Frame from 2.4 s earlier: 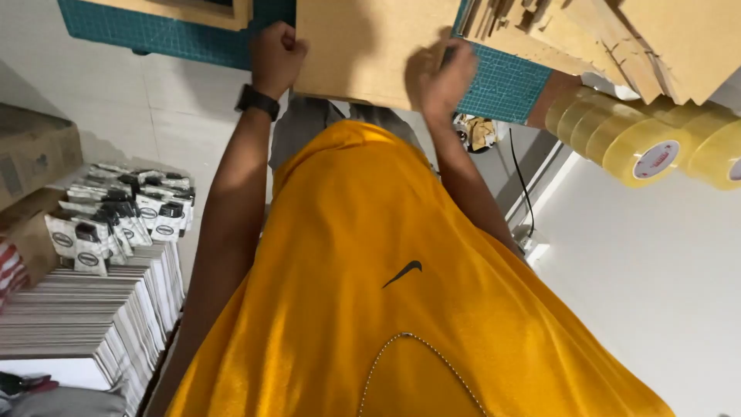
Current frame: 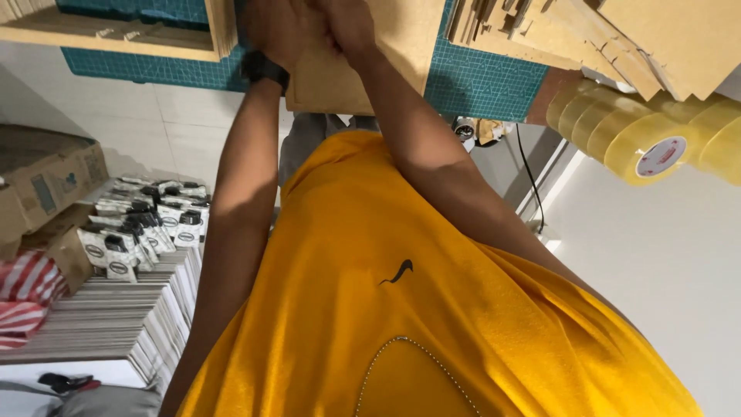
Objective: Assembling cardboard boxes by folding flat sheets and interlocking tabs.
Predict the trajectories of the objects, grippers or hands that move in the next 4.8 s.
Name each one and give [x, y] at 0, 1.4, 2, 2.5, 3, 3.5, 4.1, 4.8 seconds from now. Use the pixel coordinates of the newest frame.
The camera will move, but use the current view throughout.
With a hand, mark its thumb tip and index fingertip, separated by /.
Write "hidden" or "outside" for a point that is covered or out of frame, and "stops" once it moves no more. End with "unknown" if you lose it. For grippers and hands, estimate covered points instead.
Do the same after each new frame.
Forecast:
die-cut cardboard box blank: [368, 52] [384, 38] [375, 52] [381, 54] [374, 60] [374, 43] [359, 47] [363, 30]
cardboard offcut frame: hidden hidden hidden hidden [315, 33] [303, 3] [431, 56] [444, 15]
right hand: [313, 4]/[332, 23] [328, 32]/[332, 55] [346, 58]/[354, 70] [335, 10]/[340, 26] [419, 31]/[426, 25] [425, 23]/[435, 24] [432, 23]/[440, 23] [417, 7]/[432, 24]

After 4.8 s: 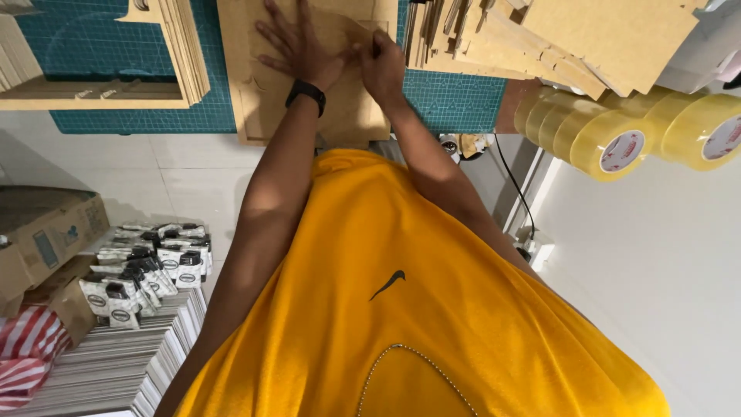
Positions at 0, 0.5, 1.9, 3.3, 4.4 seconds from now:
die-cut cardboard box blank: [315, 67] [311, 69] [302, 70] [301, 72] [299, 94]
cardboard offcut frame: [384, 46] [384, 57] [375, 68] [374, 70] [368, 89]
left hand: [360, 48]/outside [362, 63]/outside [365, 78]/[318, 7] [360, 107]/[338, 40] [360, 102]/[339, 46]
right hand: [360, 42]/[375, 56] [376, 83]/[369, 73] [353, 94]/[369, 98] [365, 94]/[365, 97] [353, 95]/[363, 107]

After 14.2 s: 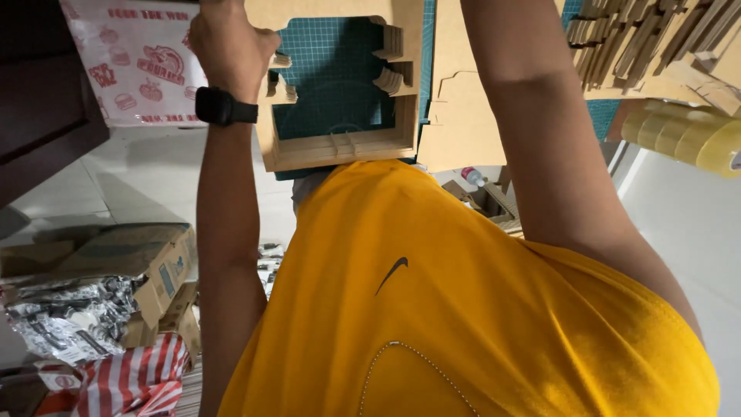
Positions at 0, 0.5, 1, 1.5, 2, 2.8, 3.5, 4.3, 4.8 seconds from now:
die-cut cardboard box blank: [465, 116] [465, 116] [465, 116] [465, 116] [465, 116] [479, 129] hidden hidden hidden
cardboard offcut frame: [269, 64] [276, 63] [256, 38] [228, 21] [318, 87] [318, 87] hidden hidden hidden
die-cut cardboard sheet with border: hidden hidden hidden hidden hidden hidden [468, 103] [493, 144] [492, 143]
left hand: [251, 27]/[239, 1] [260, 38]/outside [253, 33]/outside [238, 24]/outside [318, 105]/[302, 93] [422, 155]/[412, 159] [440, 165]/[424, 150] [437, 161]/[433, 160] [436, 165]/[433, 163]

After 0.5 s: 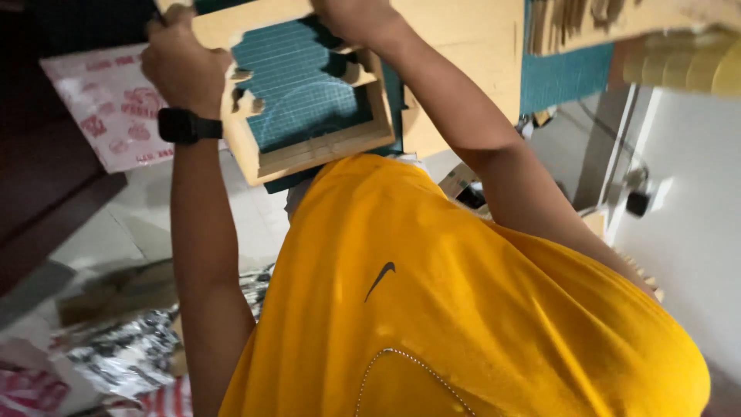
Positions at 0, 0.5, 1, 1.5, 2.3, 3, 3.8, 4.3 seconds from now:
die-cut cardboard box blank: [469, 64] [469, 64] [469, 64] [469, 64] [462, 96] hidden hidden hidden
cardboard offcut frame: [237, 70] [213, 50] [184, 40] [263, 79] [263, 79] hidden hidden hidden
die-cut cardboard sheet with border: hidden hidden hidden hidden hidden [442, 72] [477, 109] [476, 108]
left hand: [214, 48]/[191, 11] [205, 44]/[174, 9] [192, 40]/[152, 0] [263, 96]/[239, 86] [405, 134]/[396, 140] [426, 141]/[405, 128] [423, 138]/[418, 138] [424, 142]/[419, 141]

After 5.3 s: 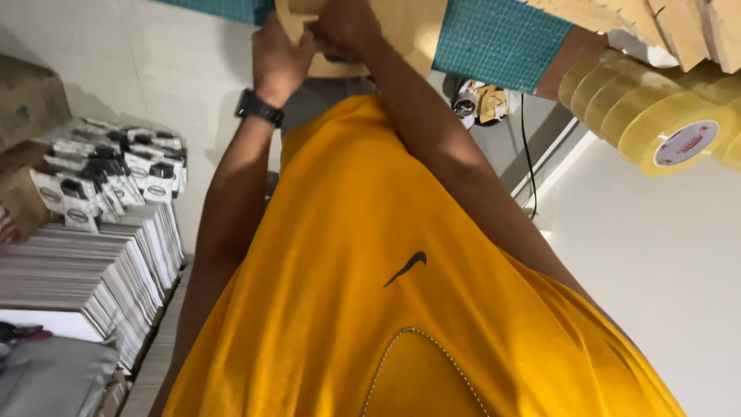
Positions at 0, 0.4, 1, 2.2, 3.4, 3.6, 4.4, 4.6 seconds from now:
die-cut cardboard sheet with border: [365, 35] outside outside outside [359, 13] [351, 12] outside outside
left hand: [305, 37]/[293, 21] outside/[279, 12] outside/[274, 9] outside/[286, 20] outside/[276, 7] outside/[264, 9] [281, 24]/outside outside
right hand: [304, 30]/[334, 40] outside outside/[318, 2] [300, 1]/[320, 22] [327, 41]/[328, 20] [300, 10]/[319, 16] [400, 13]/[414, 24] [398, 12]/[405, 48]

